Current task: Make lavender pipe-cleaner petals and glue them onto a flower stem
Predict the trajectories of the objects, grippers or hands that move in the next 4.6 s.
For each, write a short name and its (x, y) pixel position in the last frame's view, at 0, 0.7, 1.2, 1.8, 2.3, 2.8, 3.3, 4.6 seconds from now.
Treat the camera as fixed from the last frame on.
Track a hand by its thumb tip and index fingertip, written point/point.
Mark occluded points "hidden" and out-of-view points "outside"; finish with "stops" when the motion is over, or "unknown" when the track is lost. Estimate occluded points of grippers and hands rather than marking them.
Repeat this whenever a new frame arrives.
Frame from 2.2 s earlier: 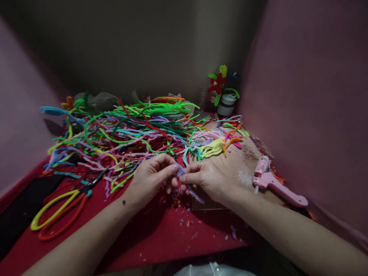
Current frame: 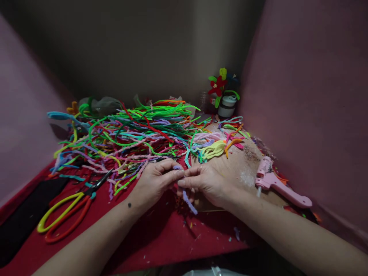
folded lavender pipe-cleaner petal: (182, 179) (184, 183) (189, 168) (192, 164) (191, 166) (191, 166) (191, 163) (185, 172)
left hand: (186, 172)/(183, 179) (185, 171)/(181, 174) (181, 166)/(180, 170) (187, 172)/(187, 175) (184, 172)/(185, 179) (185, 177)/(183, 185) (186, 173)/(186, 182) (186, 175)/(177, 188)
right hand: (177, 184)/(176, 185) (180, 187)/(186, 191) (186, 168)/(188, 171) (188, 170)/(191, 174) (186, 170)/(190, 174) (186, 171)/(187, 174) (185, 170)/(189, 176) (191, 160)/(193, 174)

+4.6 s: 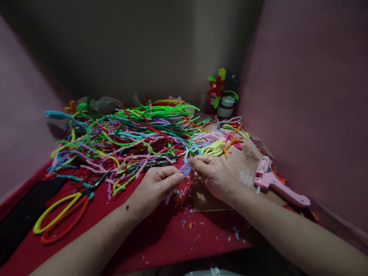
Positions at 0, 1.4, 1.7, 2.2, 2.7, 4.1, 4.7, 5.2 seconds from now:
folded lavender pipe-cleaner petal: (184, 172) (184, 172) (184, 169) (185, 171) (189, 174) (199, 139) stops
left hand: (185, 175)/(177, 188) (184, 176)/(179, 191) (183, 174)/(177, 188) (185, 177)/(181, 189) (183, 182)/(183, 193) (197, 145)/(194, 148) (188, 160)/(186, 164) (187, 211)/(191, 214)
right hand: (190, 159)/(193, 173) (185, 178)/(187, 176) (189, 173)/(188, 168) (186, 167)/(187, 170) (182, 176)/(182, 179) (192, 174)/(195, 185) (190, 178)/(193, 187) (211, 152)/(212, 172)

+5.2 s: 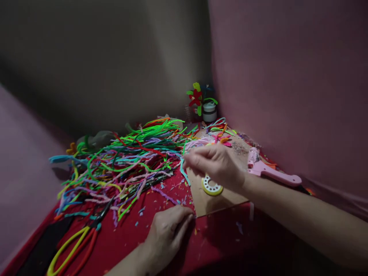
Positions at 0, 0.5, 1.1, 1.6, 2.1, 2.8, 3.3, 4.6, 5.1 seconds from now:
left hand: (189, 219)/(194, 221) (191, 208)/(193, 207) (193, 210)/(193, 211) (197, 218)/(196, 221) (170, 214)/(173, 215) (129, 151)/(136, 147) (139, 161)/(139, 160) (137, 163)/(141, 158) (146, 152)/(146, 145)
right hand: (187, 158)/(194, 175) (272, 196)/(263, 203) (264, 208)/(268, 226) (251, 199)/(249, 210) (168, 157)/(175, 167) (167, 149)/(165, 153) (161, 142)/(158, 142) (159, 142)/(161, 144) (158, 146)/(161, 149)

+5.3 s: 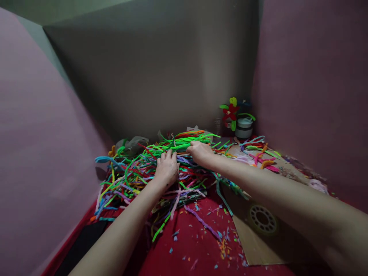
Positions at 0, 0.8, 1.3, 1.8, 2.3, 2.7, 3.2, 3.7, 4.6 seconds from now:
long lavender pipe cleaner: hidden hidden hidden hidden hidden hidden hidden (197, 96) (183, 197)
left hand: (178, 163)/(176, 153) (183, 160)/(180, 150) (179, 158)/(178, 150) (174, 157)/(177, 150) (178, 155)/(179, 151) (179, 155)/(178, 150) (180, 161)/(177, 155) (181, 157)/(181, 154) (151, 170)/(156, 170)
right hand: (191, 152)/(190, 154) (187, 146)/(187, 147) (185, 149)/(184, 150) (189, 148)/(187, 149) (186, 152)/(185, 152) (183, 151)/(184, 153) (189, 147)/(187, 149) (220, 115)/(220, 114) (211, 206)/(209, 207)

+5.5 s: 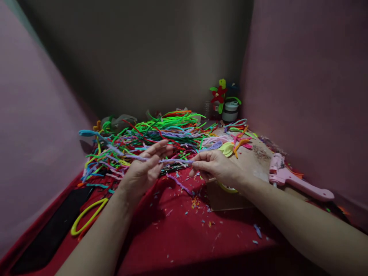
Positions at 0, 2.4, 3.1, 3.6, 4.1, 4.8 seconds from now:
long lavender pipe cleaner: (166, 161) (177, 163) (193, 150) (195, 150) hidden hidden
scissors with red and yellow handles: (95, 213) hidden (171, 149) (173, 147) (172, 166) (168, 166)
right hand: (191, 165)/(192, 169) (200, 150)/(203, 153) (201, 151)/(202, 148) (202, 150)/(201, 153) stops

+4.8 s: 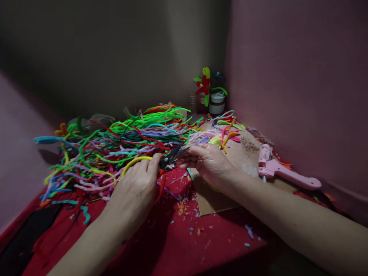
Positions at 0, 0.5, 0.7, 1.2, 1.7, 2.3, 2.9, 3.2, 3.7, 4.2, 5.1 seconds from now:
long lavender pipe cleaner: hidden hidden hidden hidden (165, 160) (231, 184) (224, 201) (206, 198) (209, 183) (214, 180) (214, 183)
scissors with red and yellow handles: (154, 169) (153, 169) (153, 170) (153, 172) (150, 166) (139, 155) (145, 162) (141, 163) (139, 170) (142, 178) (148, 179)
left hand: (150, 177)/(160, 156) (149, 177)/(159, 156) (146, 178)/(158, 157) (148, 178)/(158, 160) (170, 174)/(165, 155) (167, 159)/(157, 142) (166, 160)/(155, 147) (163, 160)/(153, 148) (144, 172)/(150, 156) (142, 178)/(155, 170) (148, 179)/(161, 170)
right hand: (186, 151)/(183, 154) (187, 151)/(182, 154) (186, 152)/(182, 155) (184, 150)/(182, 153) (183, 152)/(180, 155) (184, 155)/(183, 160) (174, 174)/(180, 177) (177, 173)/(175, 175) (179, 161)/(178, 163) (181, 159)/(181, 161) (182, 158)/(186, 160)

